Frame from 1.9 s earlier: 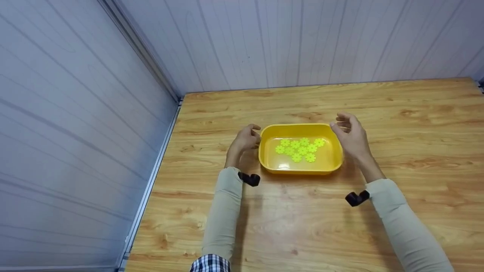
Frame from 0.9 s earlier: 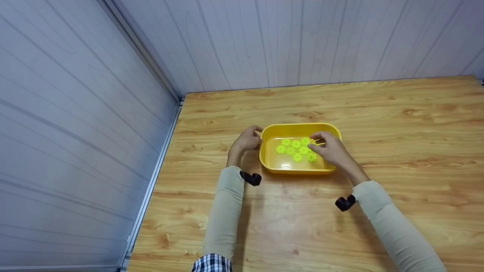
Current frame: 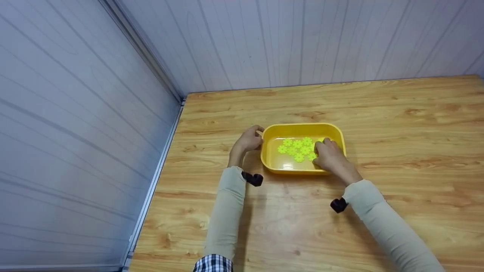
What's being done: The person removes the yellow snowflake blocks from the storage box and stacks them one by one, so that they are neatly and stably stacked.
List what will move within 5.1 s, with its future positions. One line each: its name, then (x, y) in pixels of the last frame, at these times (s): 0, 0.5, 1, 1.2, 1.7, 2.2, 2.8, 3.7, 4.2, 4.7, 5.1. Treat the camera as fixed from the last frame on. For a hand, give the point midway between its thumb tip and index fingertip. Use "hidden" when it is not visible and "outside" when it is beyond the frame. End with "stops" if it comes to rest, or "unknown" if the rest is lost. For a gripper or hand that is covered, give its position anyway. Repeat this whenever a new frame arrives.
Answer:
yellow snowflake block: (312, 156) (311, 157) (307, 143) (309, 139) (324, 126) (343, 124) (357, 135) (362, 142) stops
right hand: (313, 156) (310, 155) (308, 141) (311, 136) (327, 121) (346, 120) (360, 132) (367, 142) (364, 137) (352, 127) (338, 123)

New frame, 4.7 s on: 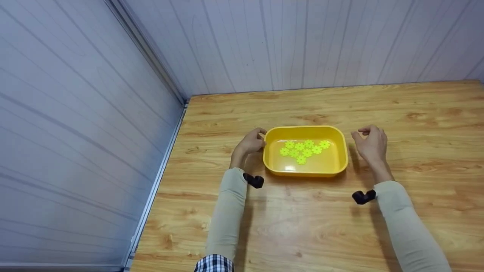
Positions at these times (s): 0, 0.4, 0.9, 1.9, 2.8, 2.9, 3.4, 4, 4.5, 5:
yellow snowflake block: (324, 144) (324, 144) hidden hidden (317, 149) (316, 149) (316, 150) (309, 143) (320, 129) (338, 123)
right hand: (354, 130) (340, 126) (318, 132) (322, 142) (319, 146) (319, 146) (317, 147) (311, 139) (323, 125) (340, 120)

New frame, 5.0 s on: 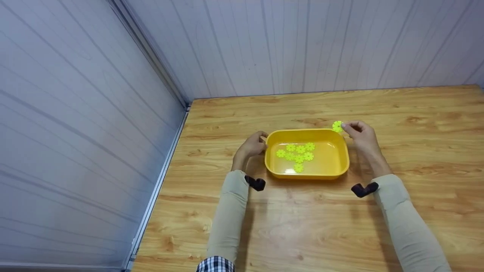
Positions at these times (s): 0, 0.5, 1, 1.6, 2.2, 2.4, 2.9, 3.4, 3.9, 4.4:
yellow snowflake block: (338, 126) (357, 129) (366, 135) (365, 144) (365, 149) stops
right hand: (340, 123) (359, 127) (368, 133) (367, 141) (368, 146) (368, 146) (367, 146) (368, 135) (357, 122) (338, 123)

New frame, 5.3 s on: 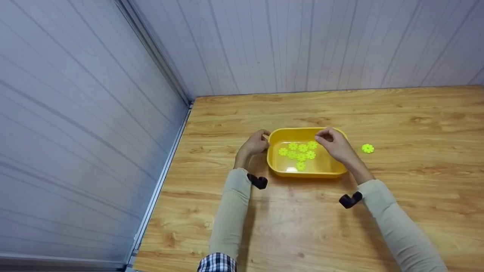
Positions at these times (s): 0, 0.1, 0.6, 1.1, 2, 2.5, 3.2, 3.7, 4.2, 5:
yellow snowflake block: (301, 165) (301, 165) (301, 165) (301, 165) (301, 165) (299, 162) (303, 148) (312, 141) (326, 136) (355, 137)
right hand: (313, 135) (311, 136) (302, 149) (298, 160) (300, 165) (298, 158) (304, 145) (313, 138) (327, 133) (356, 135)

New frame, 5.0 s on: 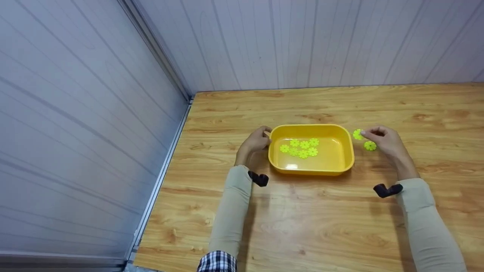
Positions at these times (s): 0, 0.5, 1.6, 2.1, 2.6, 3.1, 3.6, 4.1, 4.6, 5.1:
yellow snowflake block: (358, 134) (369, 141) (370, 145) stops
right hand: (359, 132) (370, 138) (372, 141) (371, 141) (371, 141) (372, 141) (373, 136) (368, 129) (357, 125) (341, 124)

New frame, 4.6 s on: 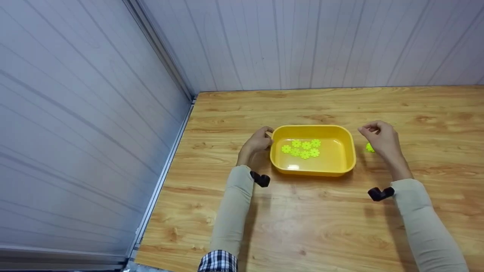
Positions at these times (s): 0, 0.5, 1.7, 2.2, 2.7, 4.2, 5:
yellow snowflake block: (315, 153) (315, 153) (315, 153) (315, 153) (314, 153) (322, 135) (345, 131)
right hand: (359, 126) (343, 125) (316, 144) (312, 151) (315, 151) (325, 132) (348, 127)

